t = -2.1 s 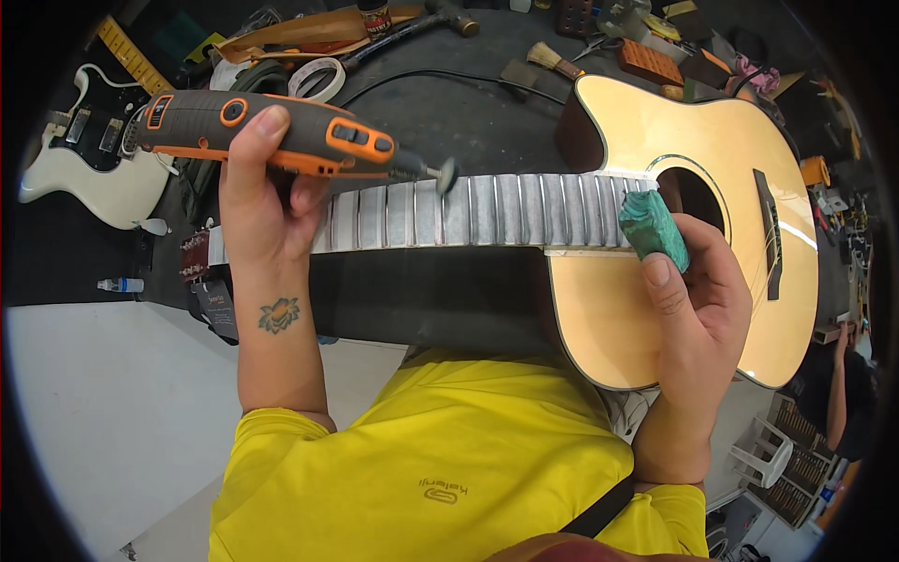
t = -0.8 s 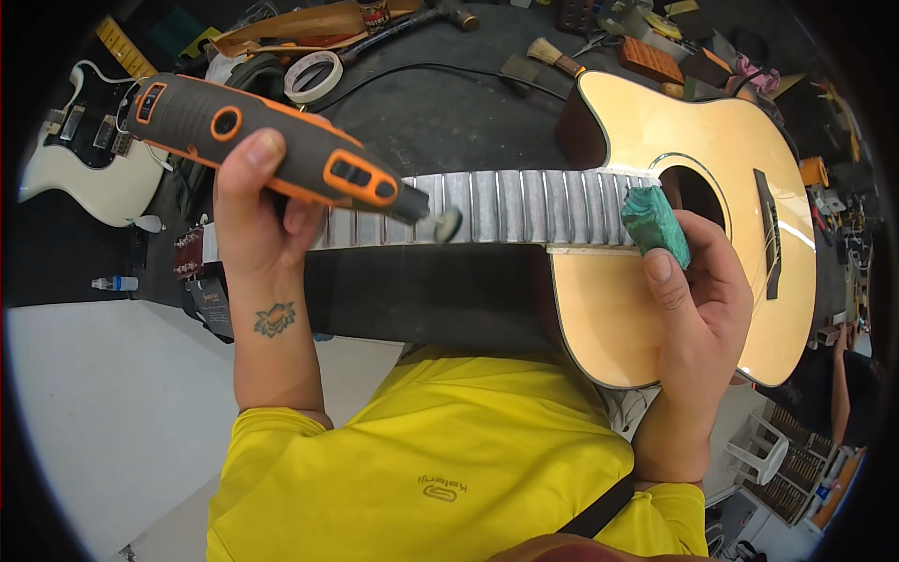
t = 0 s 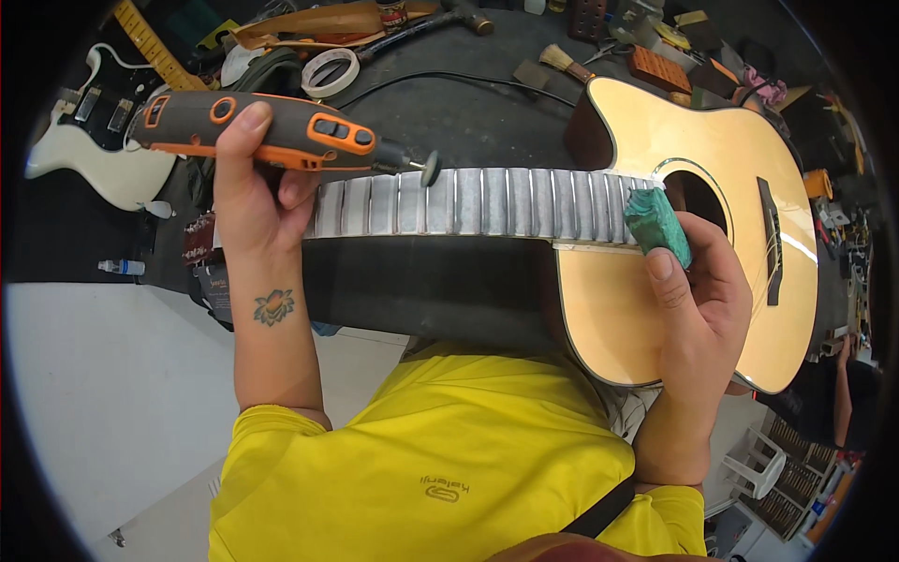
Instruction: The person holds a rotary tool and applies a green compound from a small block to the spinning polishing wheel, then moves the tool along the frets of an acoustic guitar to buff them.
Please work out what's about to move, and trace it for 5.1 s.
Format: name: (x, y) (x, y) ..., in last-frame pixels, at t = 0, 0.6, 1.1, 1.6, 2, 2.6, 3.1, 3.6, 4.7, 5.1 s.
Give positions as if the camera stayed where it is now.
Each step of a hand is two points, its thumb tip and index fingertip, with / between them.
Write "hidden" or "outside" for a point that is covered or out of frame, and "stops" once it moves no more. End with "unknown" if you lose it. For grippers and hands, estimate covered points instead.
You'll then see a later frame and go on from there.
orange and grey rotary tool: (272, 132) (276, 135) (276, 133) (273, 146) (274, 151) (275, 158) (245, 139) (257, 142) (255, 149) (254, 160)
left hand: (253, 109)/(287, 114) (268, 114)/(296, 118) (252, 116)/(305, 111) (247, 132)/(299, 114) (255, 137)/(306, 120) (249, 148)/(312, 125) (219, 121)/(259, 113) (234, 121)/(275, 119) (234, 129)/(281, 120) (225, 144)/(276, 125)

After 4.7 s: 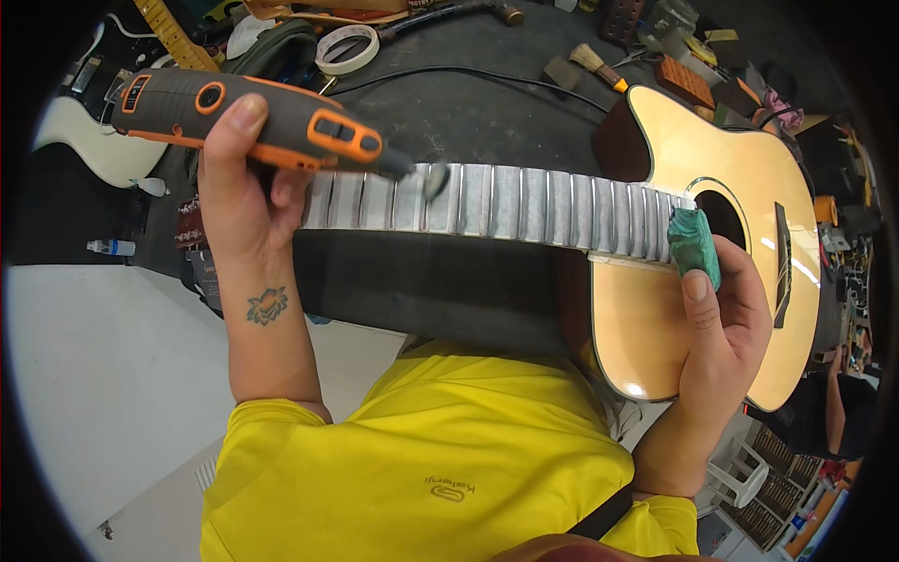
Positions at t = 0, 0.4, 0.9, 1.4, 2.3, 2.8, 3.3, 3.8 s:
orange and grey rotary tool: (264, 124) (262, 135) (259, 133) (260, 146) (240, 128) (242, 120) (237, 127) (241, 141)
left hand: (241, 98)/(295, 92) (231, 115)/(289, 97) (235, 121)/(297, 105) (226, 137)/(299, 115) (212, 109)/(251, 105) (217, 97)/(260, 96) (210, 108)/(263, 101) (210, 120)/(270, 109)

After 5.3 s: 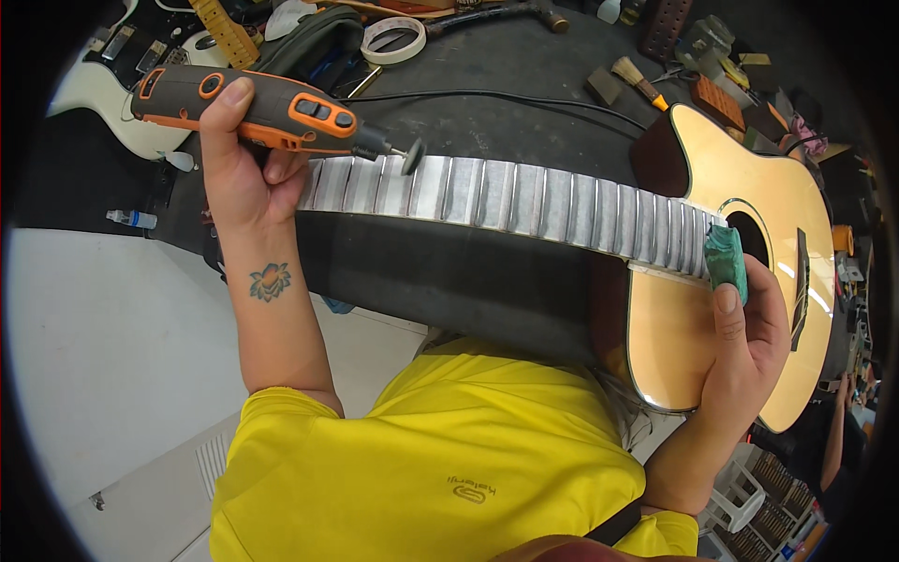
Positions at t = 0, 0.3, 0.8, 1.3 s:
orange and grey rotary tool: (260, 110) (267, 109) (255, 102) (283, 185)
green polishing compound block: (726, 263) (726, 262) (723, 262) (619, 118)
left hand: (236, 89)/(264, 94) (249, 82)/(276, 91) (219, 87)/(257, 84) (295, 213)/(299, 84)
right hand: (724, 284)/(733, 256) (728, 283)/(733, 257) (720, 282)/(728, 255) (622, 141)/(626, 132)

